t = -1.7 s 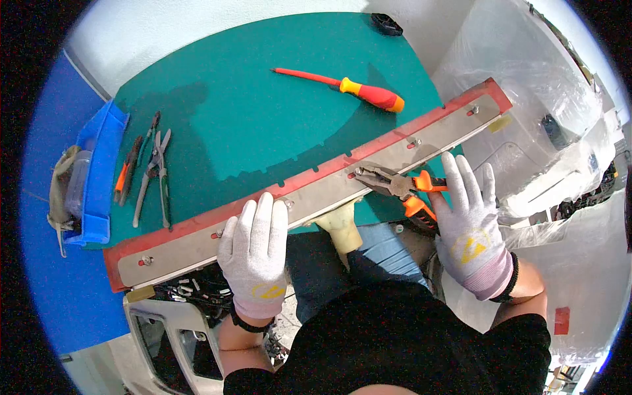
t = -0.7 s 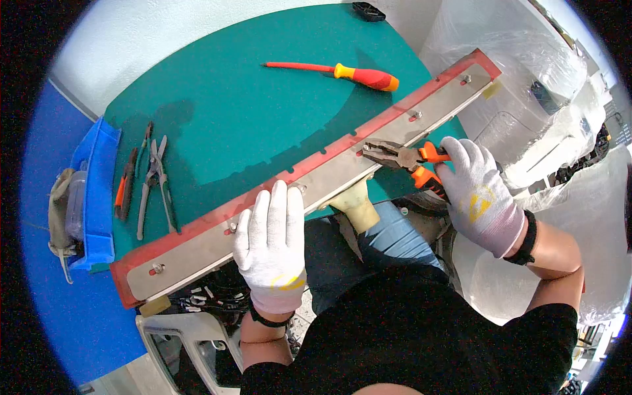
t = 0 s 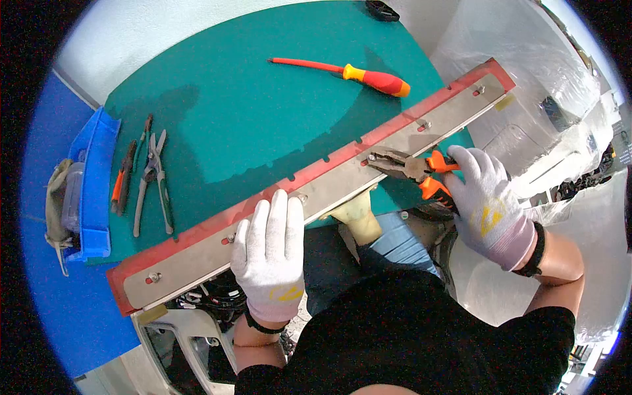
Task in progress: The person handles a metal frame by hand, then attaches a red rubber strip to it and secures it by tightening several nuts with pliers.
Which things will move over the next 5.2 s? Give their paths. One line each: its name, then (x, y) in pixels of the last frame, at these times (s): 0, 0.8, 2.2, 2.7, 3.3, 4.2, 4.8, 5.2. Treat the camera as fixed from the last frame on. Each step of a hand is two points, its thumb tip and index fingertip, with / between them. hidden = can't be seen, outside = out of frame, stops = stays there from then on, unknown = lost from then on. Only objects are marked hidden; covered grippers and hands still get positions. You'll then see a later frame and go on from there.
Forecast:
right hand: (452, 195)/(449, 178) (456, 183)/(452, 168) (452, 194)/(451, 181) (447, 194)/(450, 185) (445, 182)/(445, 164) (462, 195)/(454, 177) (453, 193)/(452, 179) (454, 195)/(451, 175)

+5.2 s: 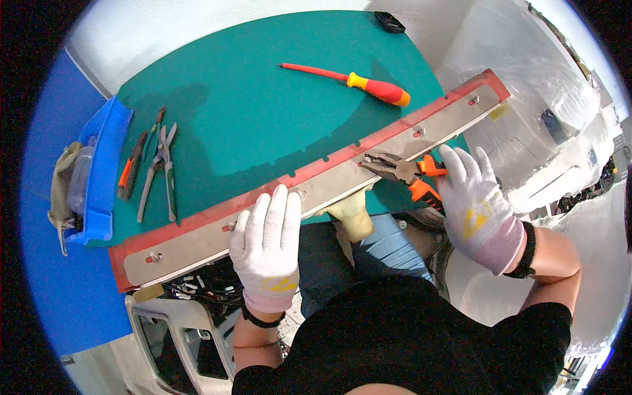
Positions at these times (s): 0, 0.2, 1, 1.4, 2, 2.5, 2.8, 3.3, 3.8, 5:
orange-handled combination pliers: (413, 174) (415, 173) (418, 175) (414, 177) (413, 178) (409, 183) (404, 190) (396, 198) (378, 203) (343, 200)
left hand: (285, 226)/(289, 196) (288, 227)/(290, 196) (290, 229)/(294, 195) (290, 227)/(293, 195) (290, 229)/(292, 196) (284, 227)/(290, 197) (295, 236)/(298, 197) (320, 235)/(316, 196) (387, 299)/(345, 235) (333, 293)/(305, 198)
right hand: (447, 199)/(444, 180) (450, 201)/(450, 186) (452, 209)/(450, 193) (456, 213)/(451, 196) (444, 210)/(446, 198) (437, 236)/(442, 204) (428, 262)/(428, 219) (415, 254)/(405, 242) (386, 252)/(375, 242) (469, 170)/(457, 151)

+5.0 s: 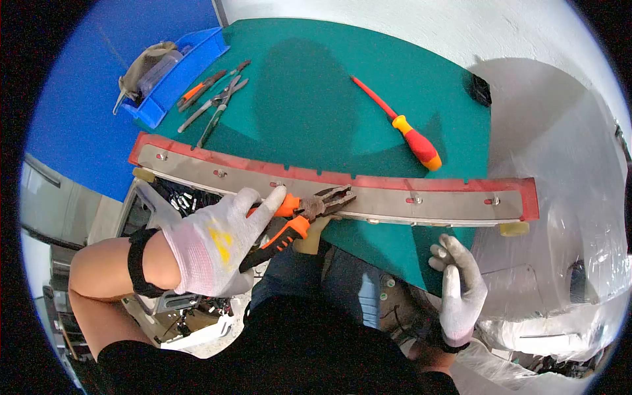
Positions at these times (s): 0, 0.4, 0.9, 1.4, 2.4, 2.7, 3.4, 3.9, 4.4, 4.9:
orange-handled combination pliers: (304, 210) (304, 213) (308, 218) (312, 222) (304, 214) (305, 216) (310, 222) (305, 214) (310, 223) (305, 216)
left hand: (247, 271)/(274, 188) (250, 269)/(279, 186) (262, 282)/(278, 199) (272, 290)/(276, 205) (250, 265)/(285, 198) (256, 276)/(287, 204) (267, 285)/(288, 210) (261, 253)/(292, 199) (271, 261)/(292, 212) (264, 257)/(293, 208)
right hand: (450, 266)/(448, 240) (452, 267)/(448, 239) (463, 267)/(456, 231) (483, 244)/(470, 198) (477, 234)/(475, 182) (472, 237)/(471, 188) (470, 240)/(463, 191) (475, 243)/(463, 195) (475, 241)/(460, 196) (475, 238)/(467, 198)

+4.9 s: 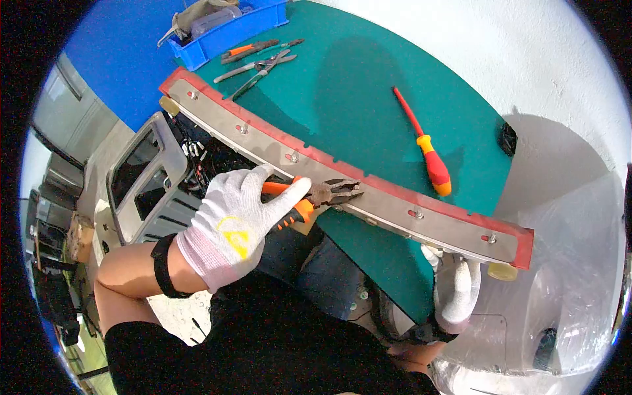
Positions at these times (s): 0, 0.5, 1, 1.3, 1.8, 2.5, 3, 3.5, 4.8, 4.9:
orange-handled combination pliers: (310, 196) (306, 152) (246, 140) (246, 163) (252, 154) (248, 165) (252, 162) (254, 167) stops
left hand: (257, 222)/(302, 183) (231, 177)/(295, 135) (200, 169)/(239, 126) (203, 179)/(240, 148) (206, 164)/(247, 137) (203, 182)/(241, 152) (207, 184)/(242, 148) (217, 192)/(240, 157) stops
right hand: (463, 269)/(466, 231) (462, 267)/(463, 234) (469, 268)/(469, 230) (475, 269)/(465, 237) (470, 270)/(464, 238) (461, 281)/(458, 250) (462, 282)/(459, 252) (472, 278)/(468, 241) (475, 275)/(471, 234) (475, 275)/(471, 236)

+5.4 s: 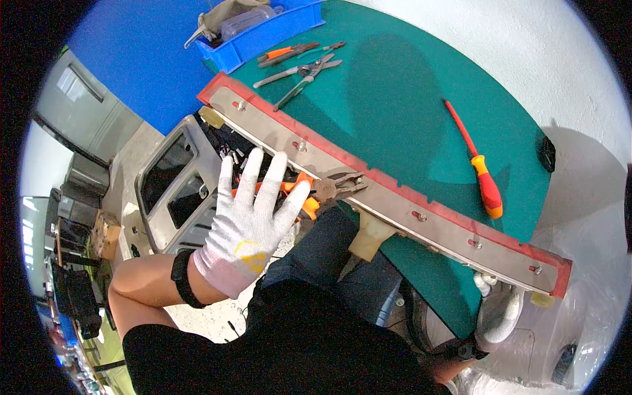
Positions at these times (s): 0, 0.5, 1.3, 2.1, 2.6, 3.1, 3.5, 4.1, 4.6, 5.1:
orange-handled combination pliers: (316, 193) (318, 193) (318, 195) (322, 199) (334, 180) (332, 162) (332, 164) (334, 173) (335, 157) (335, 170)
left hand: (270, 215)/(303, 177) (264, 221)/(312, 187) (262, 244)/(319, 191) (268, 243)/(321, 194) (283, 216)/(334, 177) (277, 159)/(334, 153) (278, 165)/(334, 156) (278, 188)/(331, 164) (290, 150)/(338, 145) (288, 177)/(333, 159)

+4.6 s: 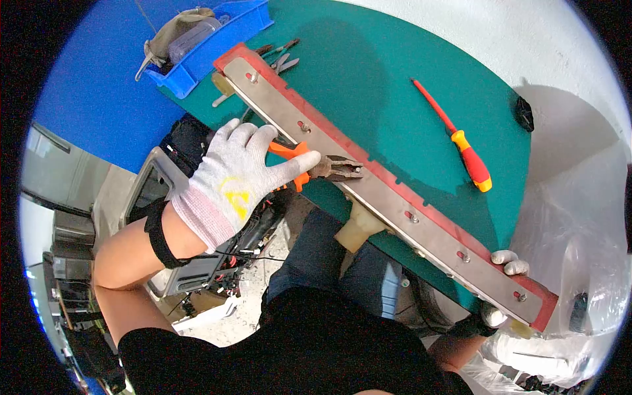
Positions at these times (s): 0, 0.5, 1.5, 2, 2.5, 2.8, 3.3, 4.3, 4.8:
orange-handled combination pliers: (311, 165) (315, 178) (301, 183) (261, 135) (263, 131) (264, 133) (263, 133) (261, 134) (263, 138)
left hand: (264, 168)/(311, 152) (268, 195)/(309, 167) (254, 208)/(296, 168) (216, 161)/(259, 124) (208, 156)/(260, 121) (217, 152)/(265, 121) (223, 156)/(260, 119) (222, 150)/(268, 128) (214, 170)/(243, 105)
right hand: (496, 321)/(507, 269) (493, 321)/(506, 269) (467, 326)/(502, 276) (478, 333)/(501, 271) (479, 340)/(500, 280) (479, 334)/(501, 281) (480, 327)/(501, 281) (476, 335)/(500, 281) (473, 336)/(503, 278)

